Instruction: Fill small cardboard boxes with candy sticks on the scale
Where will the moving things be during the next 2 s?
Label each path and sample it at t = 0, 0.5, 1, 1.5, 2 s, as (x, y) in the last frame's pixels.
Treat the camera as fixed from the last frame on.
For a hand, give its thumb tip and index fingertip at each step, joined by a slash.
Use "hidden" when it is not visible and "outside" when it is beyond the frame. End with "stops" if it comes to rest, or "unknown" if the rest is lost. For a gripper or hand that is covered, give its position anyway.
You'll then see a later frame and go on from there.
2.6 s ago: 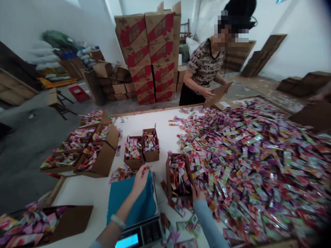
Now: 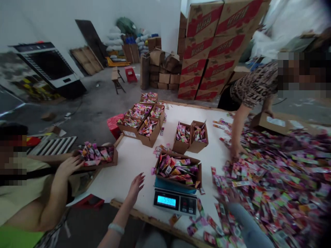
wrapped candy stick: hidden hidden hidden (197, 158) (187, 166)
left hand: (140, 176)/(143, 174) (134, 197)/(137, 194) (138, 193)/(140, 188) (124, 197)/(127, 193) (130, 195)/(132, 191)

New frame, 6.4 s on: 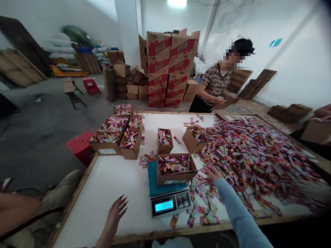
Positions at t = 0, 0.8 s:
left hand: (121, 198)/(124, 195) (128, 203)/(130, 199)
right hand: (204, 167)/(204, 166) (199, 159)/(198, 156)

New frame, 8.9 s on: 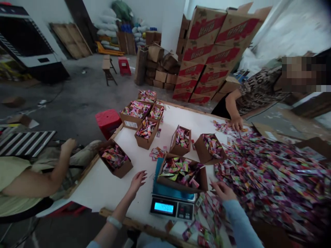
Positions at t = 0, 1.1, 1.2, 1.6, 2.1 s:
small cardboard box of candy sticks: (182, 174) (182, 174) (182, 174) (182, 174) (178, 180)
left hand: (145, 171)/(146, 171) (147, 188)/(148, 185) (148, 189)/(149, 186) (146, 197)/(147, 194) (147, 197)/(147, 195)
right hand: (211, 181)/(213, 189) (185, 173)/(184, 167) (184, 174)/(184, 160) (186, 172)/(180, 161) (181, 185)/(175, 170)

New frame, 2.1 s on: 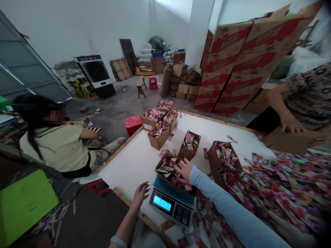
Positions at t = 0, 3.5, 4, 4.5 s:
small cardboard box of candy sticks: (175, 174) (131, 152) stops
small cardboard box of candy sticks: hidden outside (206, 196) (177, 169)
left hand: (147, 183)/(148, 182) (224, 202)/(218, 202) (180, 170)/(182, 171) (147, 162)/(152, 163)

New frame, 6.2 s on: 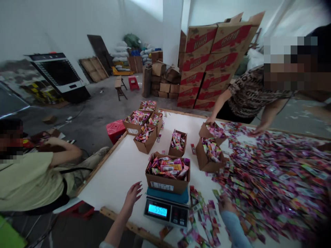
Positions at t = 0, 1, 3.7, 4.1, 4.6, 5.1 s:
small cardboard box of candy sticks: (168, 172) (127, 168) (84, 151) stops
right hand: (218, 196)/(216, 193) (146, 162)/(149, 162) (190, 172)/(192, 171) (198, 170)/(200, 168) (195, 166)/(195, 162) (175, 183)/(177, 178)

